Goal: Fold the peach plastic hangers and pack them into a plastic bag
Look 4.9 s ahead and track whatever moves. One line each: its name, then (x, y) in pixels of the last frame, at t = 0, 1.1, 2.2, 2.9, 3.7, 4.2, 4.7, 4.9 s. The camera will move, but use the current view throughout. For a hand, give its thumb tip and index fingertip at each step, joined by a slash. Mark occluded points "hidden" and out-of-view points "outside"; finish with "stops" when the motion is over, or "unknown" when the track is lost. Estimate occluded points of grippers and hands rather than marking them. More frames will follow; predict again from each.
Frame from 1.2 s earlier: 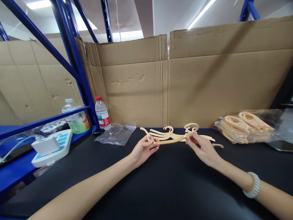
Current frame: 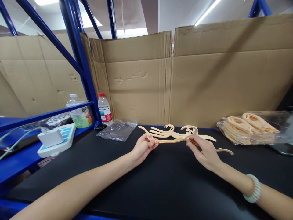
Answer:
peach plastic hanger: (187, 137) (181, 137) (176, 146) stops
left hand: (156, 143)/(152, 140) (183, 193)/(195, 191) (173, 170)/(176, 153) (173, 170)/(174, 152) (172, 170)/(173, 152) (174, 175)/(184, 168) (174, 173)/(185, 168) (175, 172)/(184, 168)
right hand: (189, 142)/(187, 142) (185, 143)/(180, 138) (184, 152)/(178, 148) (185, 153)/(179, 149) (186, 154)/(179, 149) (186, 145)/(183, 145) (198, 131)/(193, 129) (195, 132)/(189, 132)

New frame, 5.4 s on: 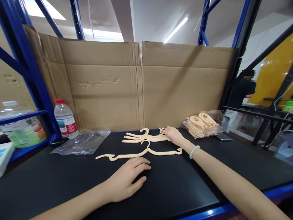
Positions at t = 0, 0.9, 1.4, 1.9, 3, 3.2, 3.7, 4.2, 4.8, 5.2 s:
peach plastic hanger: (146, 137) (146, 137) (145, 139) (148, 133) (154, 129) (154, 130) (152, 130) (152, 130) (151, 131) (150, 132)
peach hanger end piece: (164, 130) (133, 154) (133, 152) (119, 145) (108, 139) (108, 141) (109, 141) (110, 141) (110, 142) (110, 144)
left hand: (144, 179)/(153, 172) (141, 160)/(143, 154) (141, 158)/(141, 162) (131, 148)/(131, 148) (121, 142)/(117, 140) (121, 143)/(117, 142) (121, 144)/(116, 144) (121, 144)/(116, 144) (121, 145)/(117, 145) (121, 148)/(118, 147)
right hand: (165, 134)/(161, 133) (143, 159)/(138, 158) (164, 141)/(160, 140) (165, 138)/(165, 138) (164, 136)/(165, 135) (164, 136)/(164, 135) (165, 134)/(165, 134) (165, 134)/(165, 134) (164, 134)/(163, 134) (165, 135)/(163, 135)

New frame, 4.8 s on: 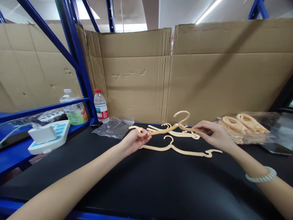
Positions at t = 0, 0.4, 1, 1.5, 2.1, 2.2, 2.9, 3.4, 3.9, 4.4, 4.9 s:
peach plastic hanger: (178, 125) (177, 126) (174, 124) (174, 129) (176, 128) (175, 131) (173, 146) stops
peach hanger end piece: (139, 130) (138, 131) (137, 130) (139, 134) (140, 127) (140, 136) (136, 152) (136, 148) (137, 147) (138, 146) (138, 140)
left hand: (147, 134)/(145, 133) (147, 137)/(145, 135) (146, 134)/(144, 133) (148, 137)/(148, 135) (163, 168)/(170, 174) (164, 170)/(171, 177) (165, 172)/(172, 177) (163, 164)/(168, 168) (163, 164)/(170, 159) (164, 164)/(170, 154) (154, 151)/(160, 144)
right hand: (195, 131)/(192, 130) (195, 132)/(192, 132) (192, 137)/(187, 132) (191, 139)/(193, 141) (188, 144)/(193, 147) (188, 147)/(192, 150) (192, 160)/(193, 158) (191, 155)/(191, 152) (189, 153)/(189, 151) stops

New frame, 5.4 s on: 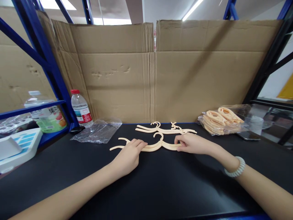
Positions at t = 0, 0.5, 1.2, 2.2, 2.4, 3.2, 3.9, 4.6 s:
peach hanger end piece: (183, 131) (183, 131) (183, 131) (182, 131) (181, 131) (173, 133) (156, 151) (146, 150)
left hand: (134, 151)/(147, 145) (127, 151)/(138, 141) (129, 150)/(134, 146) (158, 170)/(167, 167) (158, 171)/(167, 167) (157, 159)/(162, 153) (154, 147)/(150, 151) (146, 140)/(147, 146)
right hand: (179, 150)/(178, 148) (190, 148)/(181, 138) (197, 148)/(190, 142) (186, 129)/(178, 128) (185, 131)/(175, 128) (177, 138)/(167, 132) (172, 137)/(166, 135) (178, 134)/(177, 136)

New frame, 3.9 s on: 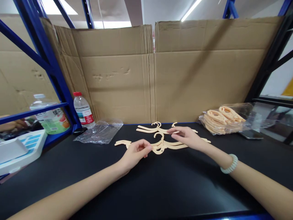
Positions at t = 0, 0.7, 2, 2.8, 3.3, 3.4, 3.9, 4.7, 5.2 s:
peach plastic hanger: (158, 130) (160, 128) (172, 117) (171, 121) (171, 124) (171, 124) (171, 124) (168, 130) (165, 132)
peach hanger end piece: (157, 150) (147, 150) (131, 131) (124, 128) (127, 129) (128, 129) (129, 132) (128, 136) (126, 135)
left hand: (154, 147)/(151, 151) (147, 140)/(148, 146) (138, 132)/(140, 133) (139, 133)/(134, 131) (138, 131)/(135, 134) (138, 131)/(136, 134) (137, 136)/(133, 136) (137, 142)/(132, 139) (136, 145)/(131, 141)
right hand: (173, 137)/(167, 134) (178, 134)/(178, 135) (178, 127)/(183, 134) (178, 130)/(182, 135) (178, 130)/(180, 135) (179, 130)/(179, 134) (181, 129)/(178, 131) (181, 132)/(177, 133) (178, 136)/(174, 136)

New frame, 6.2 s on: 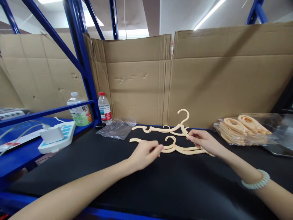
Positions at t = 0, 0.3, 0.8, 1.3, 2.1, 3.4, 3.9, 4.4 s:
peach plastic hanger: (180, 125) (176, 133) (174, 145) stops
peach hanger end piece: (145, 128) (133, 141) (130, 150) (133, 146) (142, 138) stops
peach hanger end piece: (185, 130) (185, 130) (185, 130) (185, 130) (185, 130) (185, 128) (184, 124) (167, 145)
left hand: (162, 145)/(159, 156) (164, 152)/(168, 147) (159, 151)/(158, 152) (157, 151)/(158, 154) (173, 186)/(174, 155) (172, 176)/(178, 161) (171, 171)/(177, 161) (167, 146)/(164, 148)
right hand: (187, 137)/(190, 141) (185, 143)/(189, 146) (186, 154)/(187, 156) (190, 152)/(190, 155) (179, 156)/(178, 142) (184, 131)/(183, 134) (184, 126)/(181, 125) (167, 146)/(168, 146)

